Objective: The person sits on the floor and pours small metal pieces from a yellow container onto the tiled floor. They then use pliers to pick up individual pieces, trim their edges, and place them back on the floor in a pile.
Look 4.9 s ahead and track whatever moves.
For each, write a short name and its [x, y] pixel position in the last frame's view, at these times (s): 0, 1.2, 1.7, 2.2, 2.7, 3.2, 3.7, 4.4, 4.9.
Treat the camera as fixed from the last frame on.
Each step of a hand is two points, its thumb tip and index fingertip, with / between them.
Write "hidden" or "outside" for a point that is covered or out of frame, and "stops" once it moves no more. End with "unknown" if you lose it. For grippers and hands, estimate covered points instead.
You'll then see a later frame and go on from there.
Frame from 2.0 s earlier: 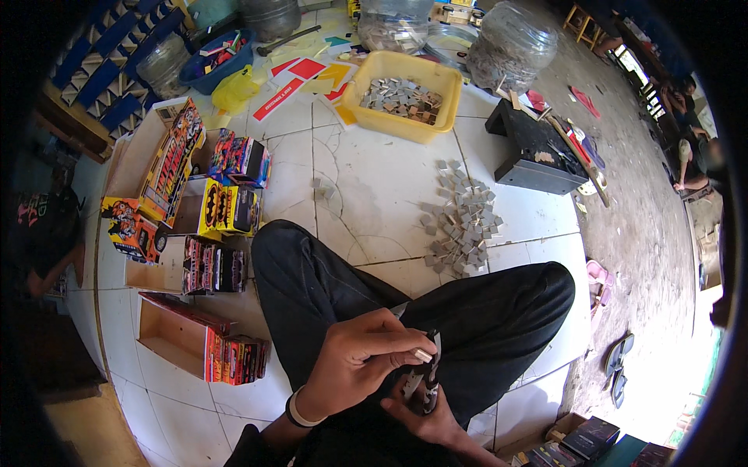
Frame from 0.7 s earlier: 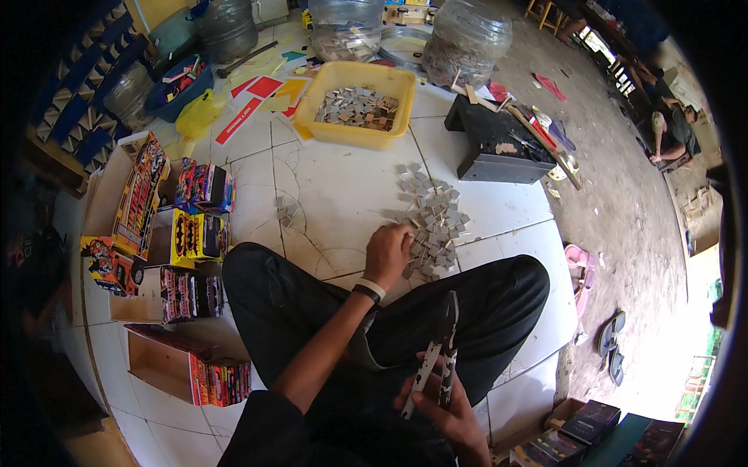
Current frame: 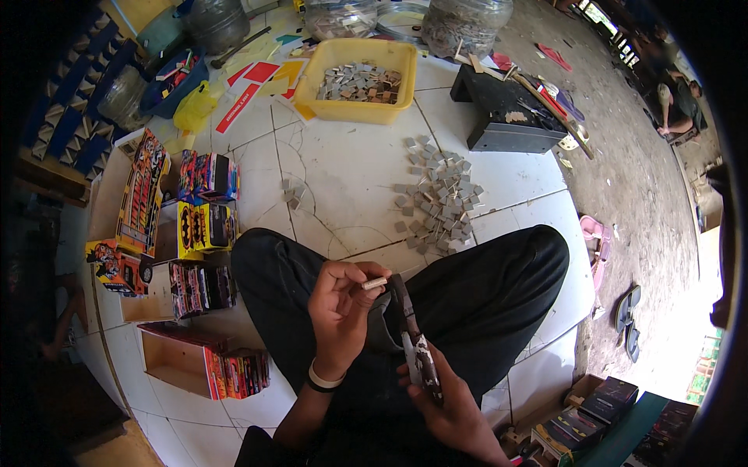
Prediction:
metal pliers with worn handles: [413, 334] [404, 337] [402, 338] [419, 341] [417, 340] [422, 341] [418, 342] [416, 349] [413, 350]
small gray square piece: [374, 284] [368, 283] [367, 285] [348, 280] [350, 283] [357, 284] [351, 288] [349, 292] [364, 281]
left hand: [376, 284]/[363, 275] [369, 286]/[368, 268] [367, 287]/[362, 267] [347, 280]/[352, 265] [352, 284]/[356, 271] [377, 295]/[361, 261] [375, 296]/[354, 265] [385, 298]/[384, 270] [361, 292]/[371, 271]
right hand: [411, 387]/[418, 335] [406, 401]/[406, 335] [414, 386]/[413, 326] [426, 384]/[426, 326] [423, 386]/[424, 326] [425, 386]/[425, 329] [422, 387]/[424, 330] [413, 399]/[417, 337] [415, 411]/[411, 345]

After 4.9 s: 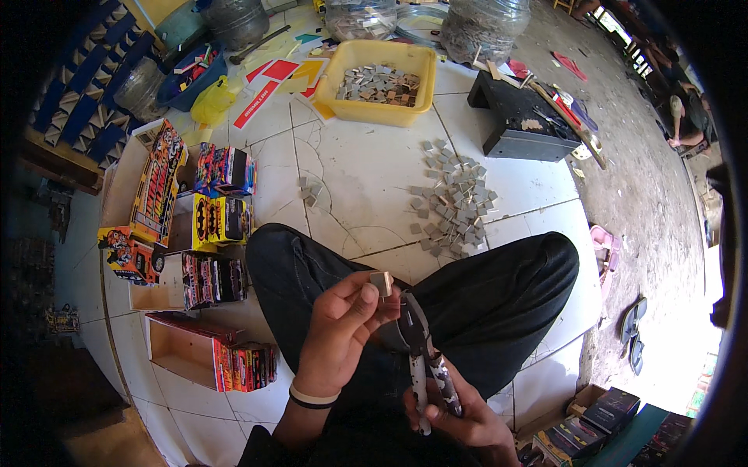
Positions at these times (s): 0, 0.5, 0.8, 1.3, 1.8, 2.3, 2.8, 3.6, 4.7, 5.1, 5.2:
metal pliers with worn handles: [423, 354] [430, 344] [431, 344] [431, 345] [431, 350] [434, 350] [472, 336] [447, 338] [436, 345] stops
small gray square piece: [381, 284] [397, 294] [403, 297] [406, 300] [418, 312] [431, 320] [366, 273] [297, 220] stops
small gray square piece: hidden hidden hidden hidden hidden hidden hidden [389, 251] [403, 292] stops
left hand: [377, 294]/[387, 274] [398, 301]/[401, 278] [403, 305]/[408, 282] [405, 307]/[409, 285] [416, 319]/[422, 300] [427, 324]/[434, 306] [368, 233]/[363, 220] [396, 257]/[399, 246] [409, 294]/[408, 275] stops
right hand: [422, 413]/[421, 349] [426, 403]/[435, 340] [425, 404]/[434, 342] [427, 406]/[435, 342] [403, 406]/[403, 385] [407, 388]/[420, 385] [450, 372]/[452, 350] [433, 383]/[435, 359] [423, 389]/[427, 380] stops

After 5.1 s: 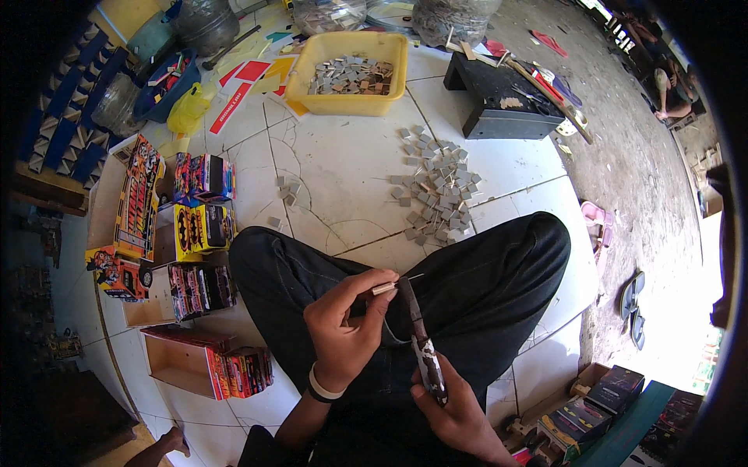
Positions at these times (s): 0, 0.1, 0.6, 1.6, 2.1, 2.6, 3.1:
small gray square piece: [382, 288] [381, 288] [380, 288] [355, 278] [361, 281] stops
left hand: [388, 290]/[388, 271] [387, 292]/[387, 273] [384, 291]/[383, 275] [356, 282]/[357, 266] [361, 284]/[364, 274] stops
right hand: [413, 387]/[418, 375] [412, 386]/[417, 373] [412, 392]/[418, 347] [429, 378]/[439, 316] [420, 388]/[428, 325] stops

